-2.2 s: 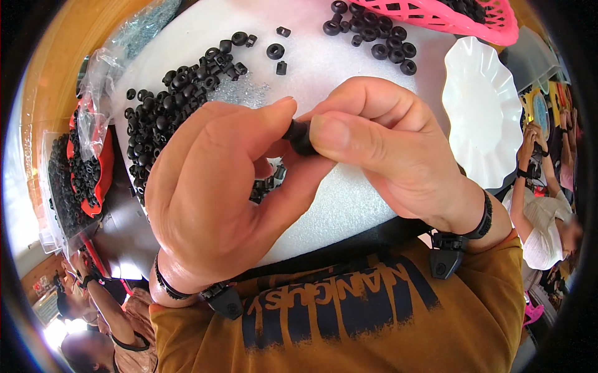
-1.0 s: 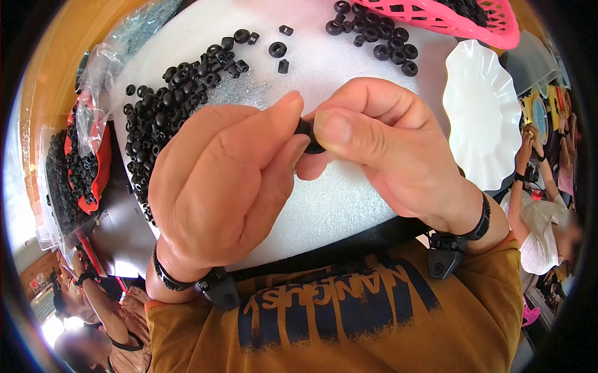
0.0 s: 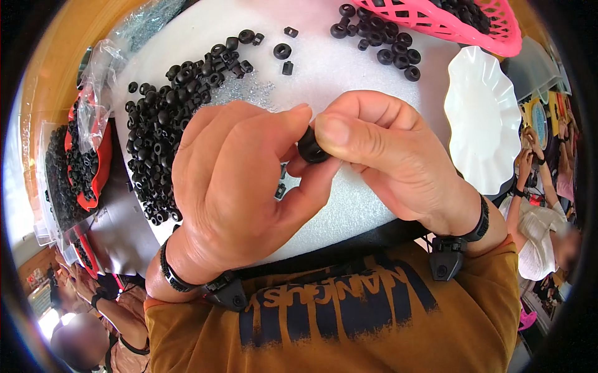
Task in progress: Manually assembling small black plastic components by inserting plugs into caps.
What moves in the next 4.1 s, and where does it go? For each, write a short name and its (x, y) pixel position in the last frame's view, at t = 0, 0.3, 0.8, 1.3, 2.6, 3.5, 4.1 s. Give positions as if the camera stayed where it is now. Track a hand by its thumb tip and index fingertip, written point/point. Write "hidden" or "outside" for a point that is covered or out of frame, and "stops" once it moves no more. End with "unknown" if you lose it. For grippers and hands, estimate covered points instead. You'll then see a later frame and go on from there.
round black plastic cap: (313, 146) (311, 153) (314, 166) hidden (309, 177) (317, 192) (341, 216)
small black plastic plug: (307, 134) (307, 139) (313, 149) hidden hidden hidden (322, 203)
left hand: (303, 154)/(306, 110) (307, 154)/(301, 113) (316, 152)/(304, 118) (301, 150)/(301, 121) (302, 183)/(271, 150) (313, 185)/(279, 168) (324, 217)/(305, 194)
right hand: (339, 123)/(324, 133) (340, 151)/(312, 150) (337, 165)/(296, 174) (336, 164)/(294, 172) (324, 169)/(303, 196) (329, 173)/(307, 210) (365, 173)/(332, 236)

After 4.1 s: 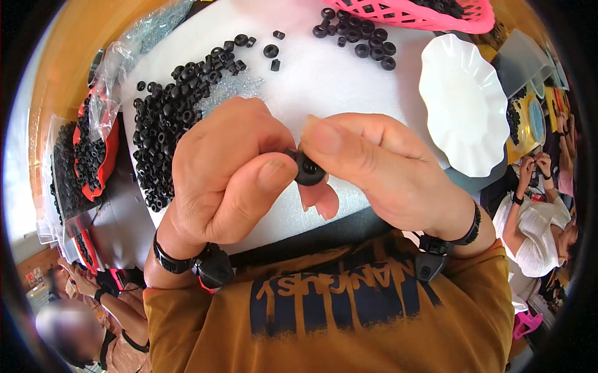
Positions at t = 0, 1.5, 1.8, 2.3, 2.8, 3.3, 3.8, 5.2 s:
round black plastic cap: (271, 51) (273, 51) (273, 42) (278, 86) (288, 89) (345, 52) (345, 62) (290, 100)
left hand: (293, 168)/(282, 156) (267, 52)/(266, 44) (273, 50)/(276, 38) (267, 111)/(275, 68) (274, 109)/(283, 61) (242, 85)/(254, 75) (244, 98)/(251, 85) (267, 114)/(267, 92)
right hand: (318, 117)/(305, 192) (333, 50)/(311, 63) (320, 60)/(297, 69) (311, 71)/(277, 66) (316, 74)/(280, 73) (370, 32)/(328, 45) (366, 41)/(329, 54) (312, 98)/(294, 83)

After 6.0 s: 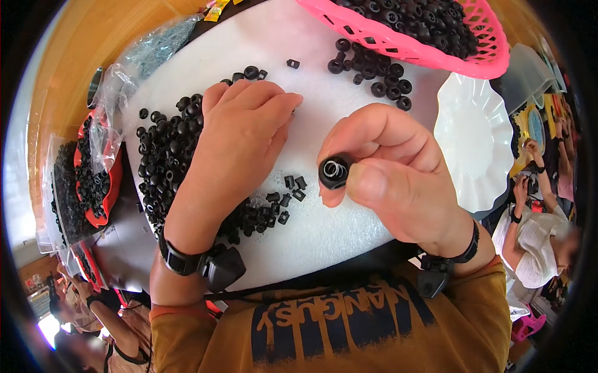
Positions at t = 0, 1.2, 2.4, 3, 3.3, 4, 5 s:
round black plastic cap: (335, 172) (329, 162) (326, 169) (324, 167) (320, 169) (318, 173) (323, 177)
small black plastic plug: hidden (279, 150) (272, 154) (291, 163) (296, 163) (300, 168) (303, 171)
small metal coil spring: (333, 169) (326, 159) (323, 166) (320, 164) (317, 166) hidden hidden
left hand: (281, 120)/(294, 104) (271, 163)/(271, 129) (290, 178)/(281, 137) (293, 188)/(274, 140) (280, 176)/(283, 143) (272, 180)/(283, 144) (277, 187)/(293, 153)
right hand: (366, 176)/(330, 149) (359, 162)/(327, 150) (357, 168)/(326, 151) (357, 168)/(323, 149) (347, 169)/(319, 148) (330, 191)/(313, 161) (326, 198)/(330, 172)

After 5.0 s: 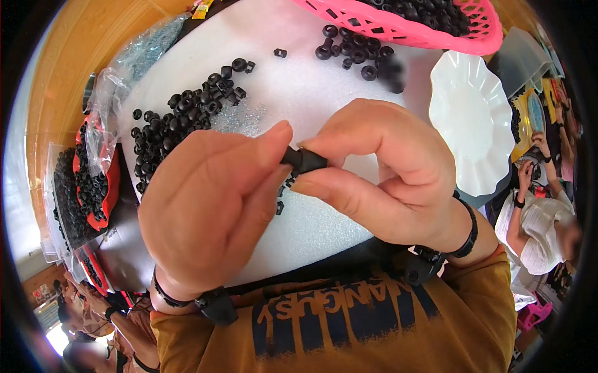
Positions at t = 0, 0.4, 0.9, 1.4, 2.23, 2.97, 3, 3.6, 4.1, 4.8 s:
round black plastic cap: (313, 161) (314, 161) (308, 170) (313, 170) (315, 164) (300, 165) (297, 165) (303, 170) (307, 174) (296, 167)
small black plastic plug: (292, 157) (298, 159) (292, 164) (293, 165) (298, 161) (303, 148) (301, 149) (300, 153) (297, 152) (294, 151)
left hand: (266, 174)/(279, 138) (267, 166)/(276, 131) (274, 177)/(272, 143) (266, 179)/(273, 145) (258, 168)/(272, 139) (287, 165)/(287, 124) (285, 164)/(286, 124) (288, 165)/(288, 130) (298, 170)/(294, 132) (288, 164)/(284, 120)
right hand: (319, 184)/(319, 156) (324, 186)/(319, 156) (330, 174)/(317, 152) (322, 195)/(318, 164) (321, 189)/(317, 159) (327, 162)/(305, 140) (328, 163)/(304, 139) (325, 152)/(295, 148) (325, 155)/(300, 150) (324, 160)/(285, 148)

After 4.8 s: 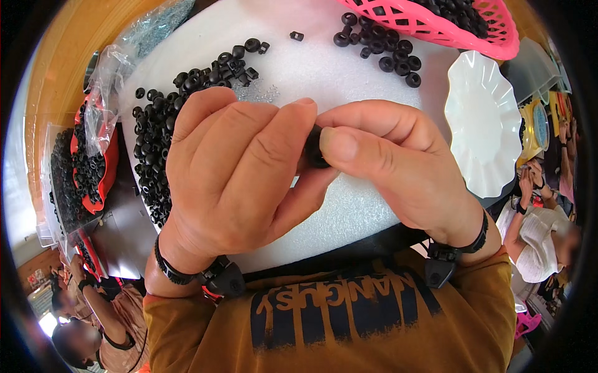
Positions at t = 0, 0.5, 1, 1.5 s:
small black plastic plug: (315, 133) (307, 137) (297, 153) (305, 154)
left hand: (304, 149)/(306, 100) (284, 155)/(299, 96) (266, 166)/(287, 121) (259, 159)/(285, 115)
right hand: (352, 144)/(306, 129) (335, 171)/(295, 160) (321, 187)/(319, 157) (318, 172)/(320, 140)

